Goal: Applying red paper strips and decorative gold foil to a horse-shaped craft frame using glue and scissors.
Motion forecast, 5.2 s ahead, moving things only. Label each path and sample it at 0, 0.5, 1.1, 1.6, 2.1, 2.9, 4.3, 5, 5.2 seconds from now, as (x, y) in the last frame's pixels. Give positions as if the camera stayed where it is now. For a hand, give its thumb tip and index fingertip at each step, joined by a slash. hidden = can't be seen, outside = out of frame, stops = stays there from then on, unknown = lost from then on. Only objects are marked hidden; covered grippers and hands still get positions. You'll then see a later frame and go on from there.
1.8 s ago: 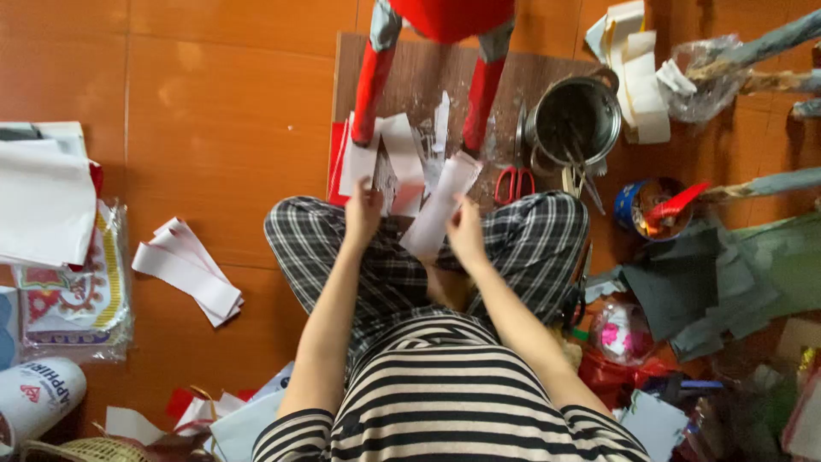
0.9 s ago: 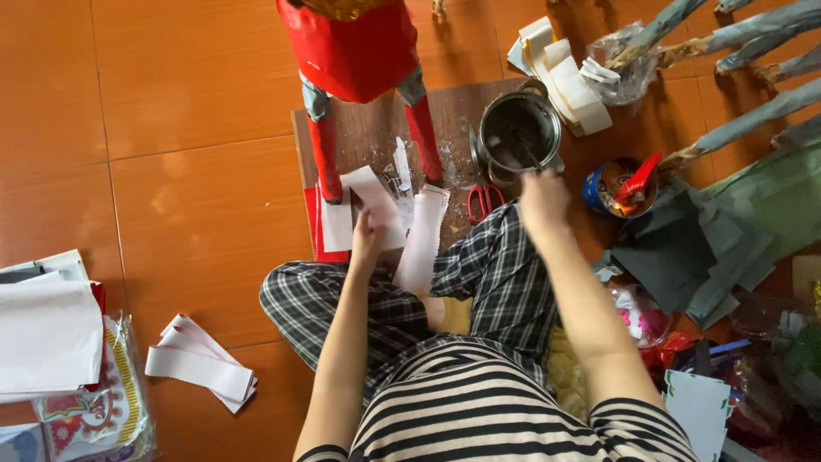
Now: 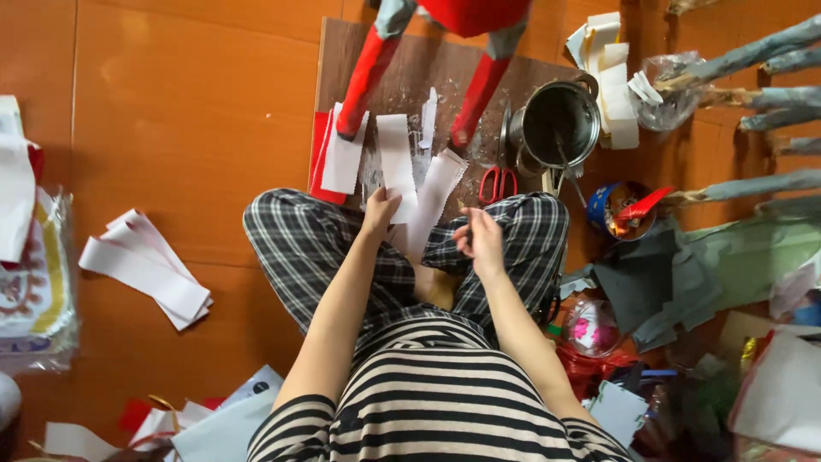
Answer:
red paper strip with white back: (396, 164) (395, 166) (396, 154) (399, 159) (395, 157) (417, 144) hidden hidden hidden
thin glue stick applicator: (464, 212) (398, 142) (430, 220) (423, 158) (426, 146) (555, 144) (630, 188) stops
left hand: (400, 195)/(401, 189) (398, 198)/(400, 192) (393, 185)/(401, 179) (396, 190)/(404, 183) (389, 183)/(390, 179) (412, 152)/(407, 143) unknown
right hand: (477, 208)/(462, 207) (417, 167)/(417, 160) (454, 250)/(448, 239) (444, 193)/(440, 176) (435, 169)/(430, 152) (561, 172)/(559, 171) unknown

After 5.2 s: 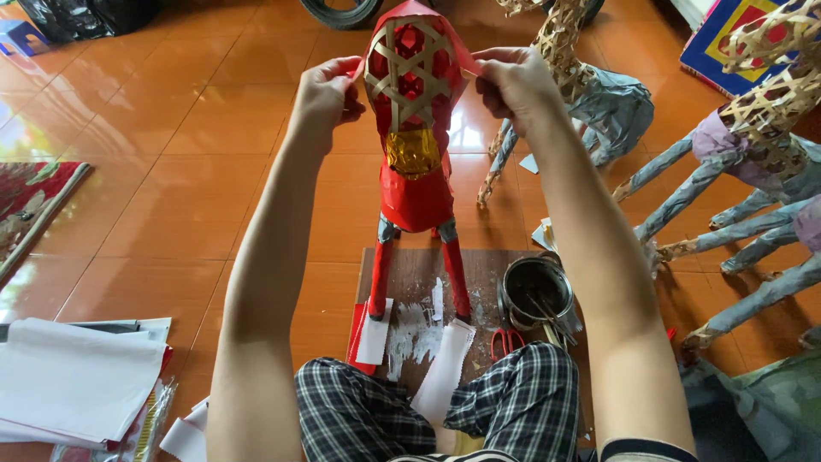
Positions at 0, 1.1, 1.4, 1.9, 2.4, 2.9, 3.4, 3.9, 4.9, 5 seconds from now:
left hand: (345, 81)/(365, 63) (366, 78)/(368, 57) (380, 93)/(364, 68) (337, 189)/(339, 175) (405, 206)/(401, 206) (399, 185)/(390, 198) (399, 199)/(394, 174) (394, 192)/(396, 173) (409, 393)/(407, 389) (434, 419)/(417, 413)
right hand: (479, 65)/(468, 61) (479, 94)/(467, 62) (469, 121)/(453, 83) (490, 233)/(469, 213) (428, 209)/(464, 168) (421, 193)/(450, 148) (462, 157)/(467, 121) (453, 161)/(446, 119) (452, 390)/(449, 376) (477, 387)/(476, 380)

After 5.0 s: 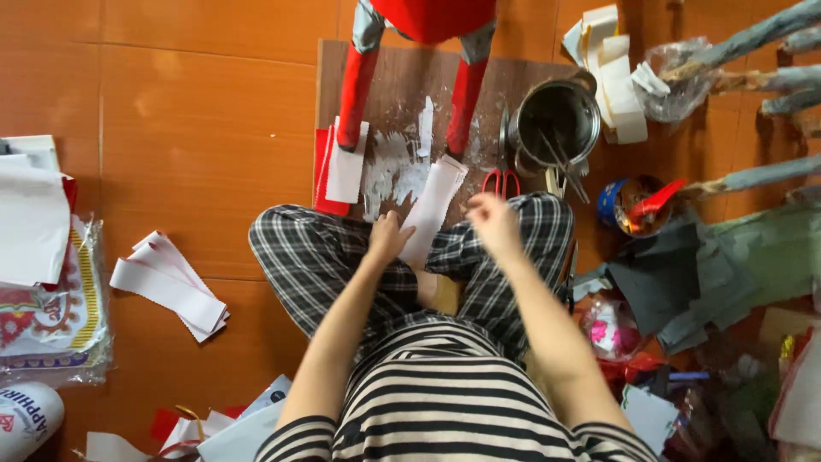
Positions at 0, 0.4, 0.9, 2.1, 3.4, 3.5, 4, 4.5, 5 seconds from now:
red paper strip with white back: (432, 209) (432, 209) (442, 211) (426, 207) (386, 184) (387, 181) (379, 168) (381, 167) (388, 167)
thin glue stick applicator: (562, 164) (568, 141) (522, 166) (531, 147) (397, 162) (403, 174) (407, 240) (393, 149) (414, 156)
left hand: (415, 228)/(397, 220) (422, 228)/(413, 221) (424, 227)/(414, 221) (426, 218)/(420, 206) (409, 208)/(407, 204) (411, 212)/(416, 213) (395, 206)/(399, 204) (396, 205)/(404, 198) (393, 212)/(389, 192)
right hand: (470, 211)/(469, 203) (558, 165)/(563, 157) (515, 188)/(526, 170) (536, 185)/(525, 179) (426, 192)/(420, 178) (429, 207)/(424, 194) (440, 270)/(435, 259) (421, 182)/(413, 166) (430, 181)/(422, 165)

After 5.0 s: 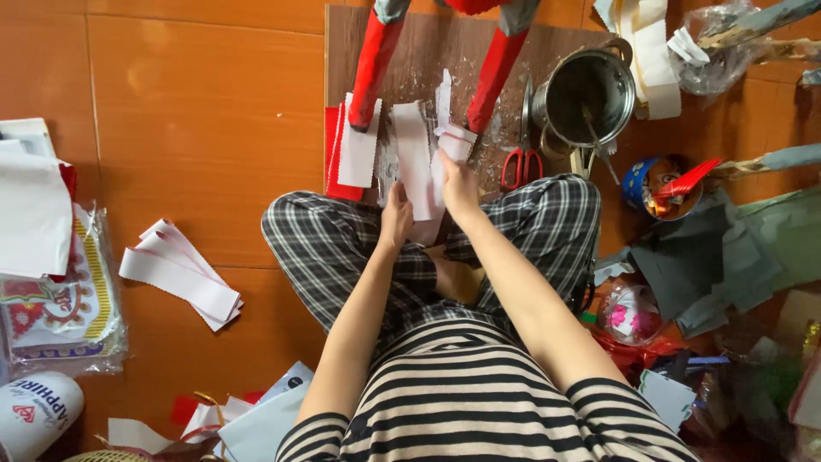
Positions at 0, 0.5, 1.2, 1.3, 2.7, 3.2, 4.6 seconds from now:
red paper strip with white back: (413, 159) (417, 137) (504, 198) (529, 186) hidden hidden hidden
shorter red paper strip with white back: (358, 149) (358, 149) (358, 149) (358, 149) (358, 149) (358, 149) (366, 119)
thin glue stick applicator: (434, 141) (507, 151) hidden hidden hidden hidden (604, 149)
left hand: (407, 199)/(403, 178) (417, 178)/(414, 173) (488, 189)/(491, 150) (471, 193)/(469, 158) unknown
right hand: (448, 167)/(439, 150) (515, 177)/(515, 156) (535, 187)/(534, 179) (614, 190)/(610, 186) unknown

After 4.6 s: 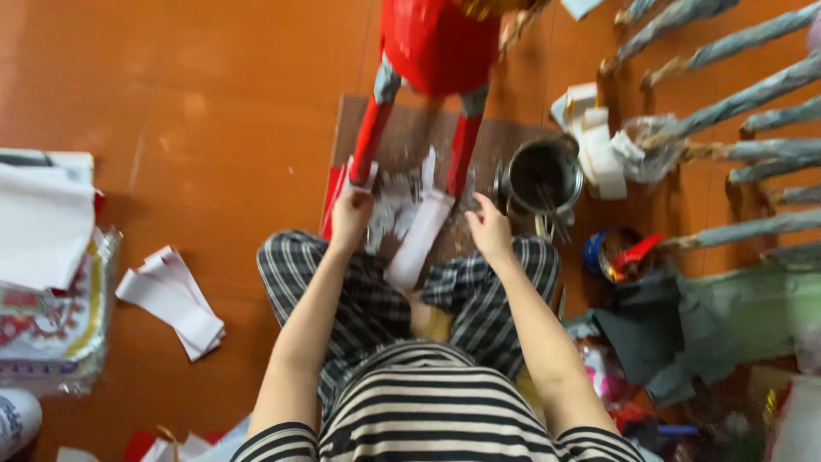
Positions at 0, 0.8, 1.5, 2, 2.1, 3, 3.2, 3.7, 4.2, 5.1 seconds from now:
shorter red paper strip with white back: (361, 184) (355, 222) (406, 251) (403, 248) (404, 250) (402, 246) (404, 250) (395, 253) (394, 248) (422, 182)
thin glue stick applicator: (549, 209) (554, 207) (509, 228) (420, 258) (401, 245) (396, 289) (430, 281) (400, 238) (413, 239) hidden
left hand: (369, 198)/(369, 194) (358, 229)/(337, 223) (397, 260)/(400, 264) (395, 258)/(399, 252) (394, 261)/(398, 254) (387, 253)/(395, 253) (389, 256)/(394, 257) (386, 259)/(394, 257) (386, 258)/(395, 255) (400, 190)/(423, 183)
right hand: (467, 209)/(474, 189) (543, 245)/(546, 228) (505, 242)/(489, 240) (441, 282)/(438, 266) (425, 278)/(419, 260) (429, 329)/(423, 314) (448, 313)/(445, 300) (415, 268)/(411, 254) (423, 261)/(418, 250) (468, 220)/(463, 198)

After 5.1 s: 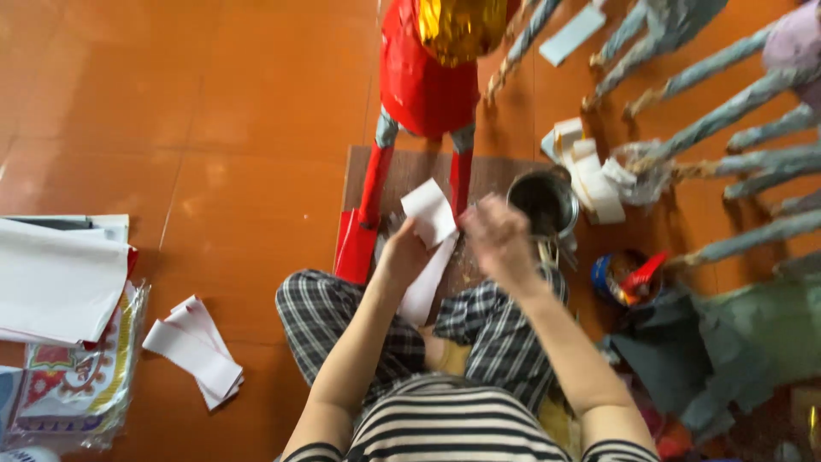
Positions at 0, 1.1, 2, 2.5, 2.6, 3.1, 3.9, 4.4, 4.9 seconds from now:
shorter red paper strip with white back: (428, 212) outside outside outside outside outside outside hidden hidden
left hand: (409, 218)/(430, 210) outside outside outside outside outside outside (367, 246)/(365, 246) (406, 307)/(408, 304)
right hand: (474, 237)/(467, 216) outside outside outside outside outside outside (446, 259)/(444, 266) (427, 332)/(427, 326)

